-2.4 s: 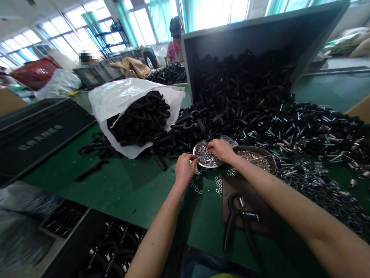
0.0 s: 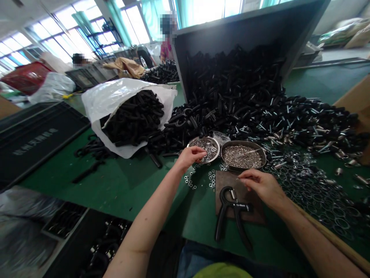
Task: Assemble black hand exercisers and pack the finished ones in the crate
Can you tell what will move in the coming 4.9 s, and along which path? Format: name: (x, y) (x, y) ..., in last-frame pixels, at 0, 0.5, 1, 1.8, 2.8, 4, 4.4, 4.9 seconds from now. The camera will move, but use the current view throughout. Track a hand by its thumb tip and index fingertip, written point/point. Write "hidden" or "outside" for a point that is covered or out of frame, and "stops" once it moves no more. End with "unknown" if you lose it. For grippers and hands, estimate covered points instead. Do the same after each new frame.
wooden-handled hammer: (324, 229) (324, 229) (324, 229) (321, 229) (322, 273) (306, 205) stops
left hand: (206, 152)/(205, 152) (202, 154)/(202, 153) (210, 152)/(214, 150) (232, 200)/(231, 203) (228, 214)/(231, 201) (243, 170)/(245, 167) (245, 161)/(246, 161) (243, 157)/(241, 156)
right hand: (242, 179)/(239, 179) (242, 183)/(242, 182) (239, 187)/(236, 183) (280, 203)/(285, 198) (272, 230)/(264, 211) (255, 155)/(253, 156) (262, 170)/(259, 168) (244, 186)/(243, 187)

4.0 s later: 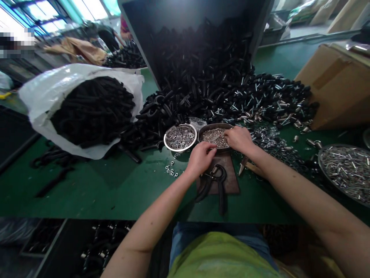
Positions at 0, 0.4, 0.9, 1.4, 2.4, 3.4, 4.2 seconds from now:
wooden-handled hammer: (257, 171) (257, 171) (257, 171) (257, 171) (284, 188) (259, 200) (261, 210)
left hand: (216, 150)/(218, 147) (219, 142)/(221, 142) (217, 139)/(216, 138) (207, 153)/(205, 157) (219, 179)/(216, 178) (218, 178)/(213, 176) (210, 190)/(207, 189)
right hand: (227, 135)/(227, 136) (232, 147)/(230, 146) (219, 165)/(218, 166) (218, 165)/(218, 165) (263, 177)/(268, 173) (242, 179)/(234, 166) (246, 194)/(233, 179)

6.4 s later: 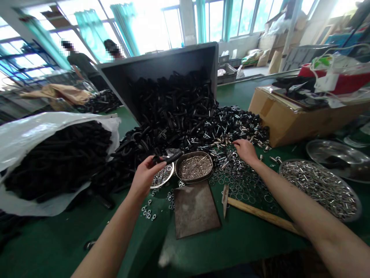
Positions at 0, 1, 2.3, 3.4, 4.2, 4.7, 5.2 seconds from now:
black exerciser handle: (166, 160) (147, 215) (180, 250) (185, 237) (187, 228) (176, 236) (171, 235)
metal spring: hidden hidden (193, 228) (191, 219) (184, 211) (179, 207) (171, 217)
left hand: (165, 162)/(163, 159) (146, 225)/(148, 217) (191, 236)/(192, 235) (191, 237)/(195, 231) (192, 219)/(196, 230) (168, 211)/(185, 220) (166, 211)/(169, 221)

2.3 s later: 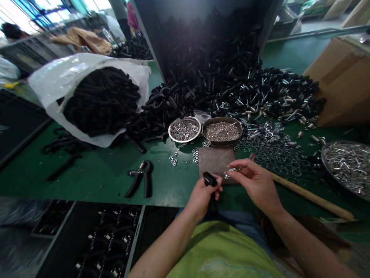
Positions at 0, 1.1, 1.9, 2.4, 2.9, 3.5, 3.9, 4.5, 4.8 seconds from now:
black exerciser handle: (211, 188) (217, 180) (218, 175) (206, 179) (202, 177) (208, 179) (208, 177) (202, 174) (202, 173)
metal spring: (230, 173) (223, 169) (215, 162) (211, 158) (202, 164) (199, 157) (200, 155) (196, 155) (197, 153)
adjusting screw with black knob: hidden hidden hidden hidden (230, 129) (214, 165) (215, 166) (210, 165) (211, 166)
left hand: (223, 180)/(221, 181) (224, 180)/(224, 179) (225, 169)/(225, 178) (201, 159)/(214, 170) (197, 160)/(201, 166) (202, 161)/(206, 166) (203, 160)/(206, 164) stops
right hand: (228, 173)/(229, 167) (239, 150)/(240, 151) (226, 165)/(223, 166) (227, 113)/(222, 112) (232, 131)/(224, 126) (220, 167)/(212, 162) (216, 168)/(216, 164) (212, 166)/(209, 160) (212, 167)/(209, 160)

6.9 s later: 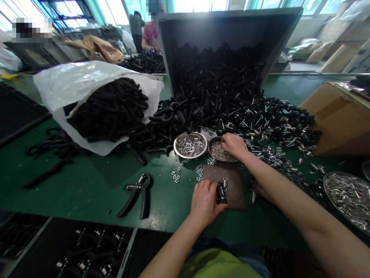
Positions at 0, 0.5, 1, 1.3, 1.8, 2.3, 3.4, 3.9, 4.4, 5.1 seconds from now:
wooden-handled hammer: (264, 195) (264, 195) (264, 195) (264, 195) (264, 195) (264, 195) (298, 211) (270, 219) (297, 215) (297, 215)
black exerciser handle: (219, 195) (218, 195) (221, 196) (221, 195) (212, 197) (216, 201) (216, 196) (216, 197) (218, 190) (242, 209)
metal spring: (225, 183) (226, 183) (228, 184) (227, 184) (215, 174) (222, 177) (227, 187) (228, 184) (229, 181) (235, 183)
adjusting screw with black knob: (222, 197) (222, 196) (225, 198) (225, 198) (209, 181) (217, 187) (221, 198) (222, 200) (228, 195) (233, 203)
left hand: (225, 207)/(219, 186) (224, 206)/(219, 188) (225, 206)/(226, 184) (226, 206)/(226, 184) (205, 178)/(213, 180) (215, 185)/(219, 182) (224, 209)/(218, 189) (224, 210)/(218, 190) (237, 205)/(221, 187) (140, 154)/(135, 152)
right hand: (224, 142)/(222, 142) (223, 183)/(223, 185) (233, 169)/(230, 170) (233, 153)/(233, 154) (232, 168)/(229, 166) (227, 186)/(227, 187) (277, 202)/(266, 190) (252, 204)/(243, 193) (250, 200)/(246, 183) (234, 190)/(233, 189)

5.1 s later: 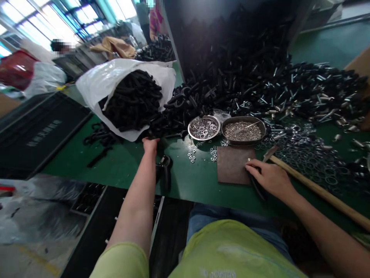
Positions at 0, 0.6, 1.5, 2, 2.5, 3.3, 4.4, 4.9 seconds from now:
black exerciser handle: (257, 185) (247, 204) (248, 207) (244, 206) (243, 191) stops
black hooked exerciser handle: (157, 144) (224, 181) (227, 188) (228, 185) (226, 181) stops
metal spring: (249, 161) (242, 167) (241, 177) (240, 178) (237, 166) stops
adjusting screw with black knob: (245, 176) (249, 183) (249, 196) (249, 185) (250, 176) stops
left hand: (160, 138)/(155, 136) (250, 188)/(236, 178) (248, 201)/(231, 166) (248, 200)/(235, 169) (207, 147)/(207, 143) (196, 139)/(197, 137) (193, 120)/(194, 121) (195, 119)/(196, 121)
right hand: (248, 167)/(247, 167) (249, 173)/(240, 174) (237, 182)/(235, 188) (235, 179)/(236, 182) (223, 127)/(222, 128) (213, 123)/(212, 122) (229, 139)/(226, 137) (233, 146)/(229, 144)

